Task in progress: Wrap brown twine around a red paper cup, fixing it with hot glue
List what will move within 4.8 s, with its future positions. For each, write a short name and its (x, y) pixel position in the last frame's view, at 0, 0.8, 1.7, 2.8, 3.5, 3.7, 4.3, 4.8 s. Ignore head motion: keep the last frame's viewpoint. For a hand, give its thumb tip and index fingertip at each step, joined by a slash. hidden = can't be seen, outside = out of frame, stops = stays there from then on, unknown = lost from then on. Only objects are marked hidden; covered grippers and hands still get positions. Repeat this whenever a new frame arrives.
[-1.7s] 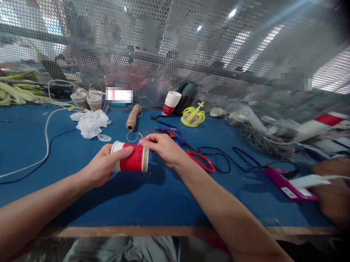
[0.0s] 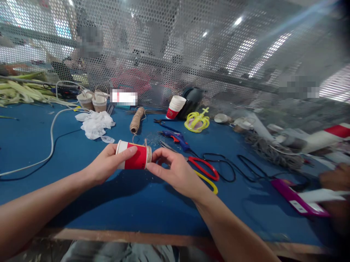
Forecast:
red paper cup: (134, 156) (134, 157) (135, 161) (142, 173) (135, 161) (133, 157) (131, 154) (131, 154)
blue hot glue gun: (176, 138) (177, 136) (181, 131) (161, 142) (186, 140) (189, 150) (183, 158) (184, 160)
brown twine strand: (147, 149) (145, 147) (147, 150) (145, 159) (134, 148) (133, 146) stops
left hand: (139, 148)/(141, 155) (137, 145)/(134, 160) (140, 149)/(137, 163) (147, 171)/(138, 182) (140, 152)/(132, 166) (136, 147)/(129, 160) stops
right hand: (147, 163)/(151, 164) (180, 138)/(182, 140) (171, 143)/(170, 144) (155, 158)/(149, 154) (172, 155)/(168, 154) (176, 161)/(181, 166) (173, 171)/(190, 182) (172, 171)/(178, 176)

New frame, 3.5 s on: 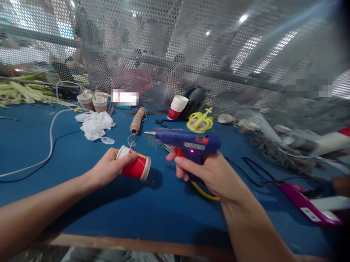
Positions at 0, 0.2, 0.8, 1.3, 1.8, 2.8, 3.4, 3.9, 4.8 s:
red paper cup: (134, 164) (132, 160) (130, 157) (130, 156) (130, 156) (132, 158) (133, 160) (132, 158) (131, 156)
blue hot glue gun: (188, 143) (190, 154) (184, 162) (185, 164) (185, 165) (189, 163) (190, 161) (191, 166) (193, 168)
brown twine strand: (133, 151) (132, 148) (130, 146) (130, 146) (130, 146) (131, 145) (134, 145) (130, 144) (129, 142)
left hand: (139, 155)/(131, 169) (135, 150)/(128, 163) (134, 148)/(127, 161) (134, 148)/(126, 162) (134, 148)/(128, 162) (134, 157)/(122, 172) (136, 162)/(128, 178) (136, 156)/(127, 173) (135, 155)/(126, 172)
right hand: (173, 159)/(169, 157) (177, 166)/(182, 171) (173, 175)/(192, 188) (173, 175)/(180, 181) (174, 177)/(181, 182) (176, 173)/(185, 180) (178, 172)/(192, 184) (179, 178)/(188, 184) (179, 179)/(186, 182)

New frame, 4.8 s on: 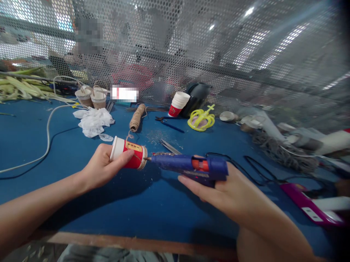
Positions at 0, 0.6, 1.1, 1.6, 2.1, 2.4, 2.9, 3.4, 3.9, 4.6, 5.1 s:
red paper cup: (129, 154) (132, 158) (128, 155) (131, 160) (135, 164) (135, 166) stops
blue hot glue gun: (193, 166) (190, 160) (188, 131) (172, 132) stops
brown twine strand: (127, 139) (132, 142) (127, 139) (129, 142) (136, 146) (140, 142) (157, 147) (155, 149) (152, 149) (150, 149) (148, 148)
left hand: (133, 153)/(124, 170) (133, 161)/(126, 176) (132, 151)/(122, 167) (134, 156)/(123, 172) (137, 166)/(125, 181) (138, 167)/(129, 181) (140, 163)/(129, 179) (138, 167)/(127, 184) (136, 173)/(121, 188) (135, 171)/(120, 187) (135, 172)/(127, 187)
right hand: (178, 178)/(186, 181) (178, 171)/(193, 181) (180, 140)/(183, 145) (173, 130)/(176, 138) (140, 144)/(142, 155) (138, 147)/(136, 149) (152, 142)/(152, 145) (150, 145)/(149, 149) (147, 148)/(146, 152) (146, 150)/(145, 154) (146, 147)/(146, 154)

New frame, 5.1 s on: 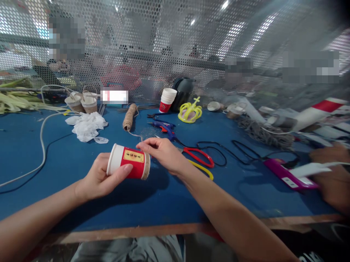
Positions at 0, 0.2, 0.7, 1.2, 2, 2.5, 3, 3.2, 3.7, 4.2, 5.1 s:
red paper cup: (129, 162) (127, 156) (130, 150) (129, 151) (130, 159) (132, 167) (133, 171) (135, 179) (133, 170) (131, 165) (125, 152)
blue hot glue gun: (165, 129) (165, 129) (165, 129) (165, 129) (165, 129) (165, 129) (165, 129) (165, 129) (163, 126) (164, 126) (181, 149)
brown twine strand: (142, 144) (141, 143) (144, 149) (141, 150) (140, 147) (120, 146) (128, 148) (125, 148) (125, 149) (124, 147) (124, 142)
left hand: (131, 166)/(125, 181) (128, 164)/(134, 169) (132, 158)/(133, 154) (131, 156)/(133, 151) (136, 162)/(135, 165) (137, 157)/(127, 171) (138, 160)/(131, 174) (142, 170)/(136, 180) (138, 161)/(134, 176) (136, 159)/(132, 173) (127, 145)/(129, 156)
right hand: (139, 143)/(141, 150) (145, 137)/(148, 152) (145, 150)/(147, 155) (141, 152)/(143, 157) (146, 141)/(141, 149) (134, 142)/(121, 153) (132, 133)/(129, 139) (123, 139)/(120, 144) (163, 127)/(165, 127) (166, 130)/(167, 129) (170, 161)/(182, 170)

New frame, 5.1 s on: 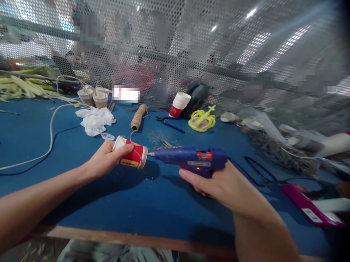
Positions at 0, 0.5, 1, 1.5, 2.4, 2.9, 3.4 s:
blue hot glue gun: (192, 159) (185, 165) (185, 165) (186, 164) (189, 167) (189, 168) (187, 173)
left hand: (134, 146)/(134, 157) (134, 145)/(133, 157) (134, 146)/(135, 158) (135, 152)/(132, 164) (134, 154)/(121, 168) (134, 152)/(131, 165) (135, 149)/(136, 161)
right hand: (179, 171)/(192, 182) (174, 173)/(180, 178) (175, 174)/(182, 178) (177, 172)/(183, 176) (178, 174)/(186, 178) (179, 175)/(189, 180) (180, 179)/(184, 184)

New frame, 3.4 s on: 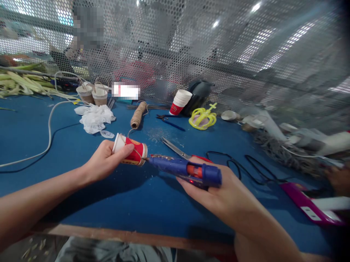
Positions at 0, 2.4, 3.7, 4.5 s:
red paper cup: (131, 151) (130, 150) (130, 150) (136, 162)
blue hot glue gun: (187, 172) (188, 171) (172, 131) (177, 136)
left hand: (135, 147)/(136, 159) (133, 145)/(132, 160) (132, 148)/(128, 161) (142, 168)/(133, 178)
right hand: (180, 177)/(184, 182) (179, 177)/(185, 181) (172, 130)/(175, 137) (132, 146)/(136, 148)

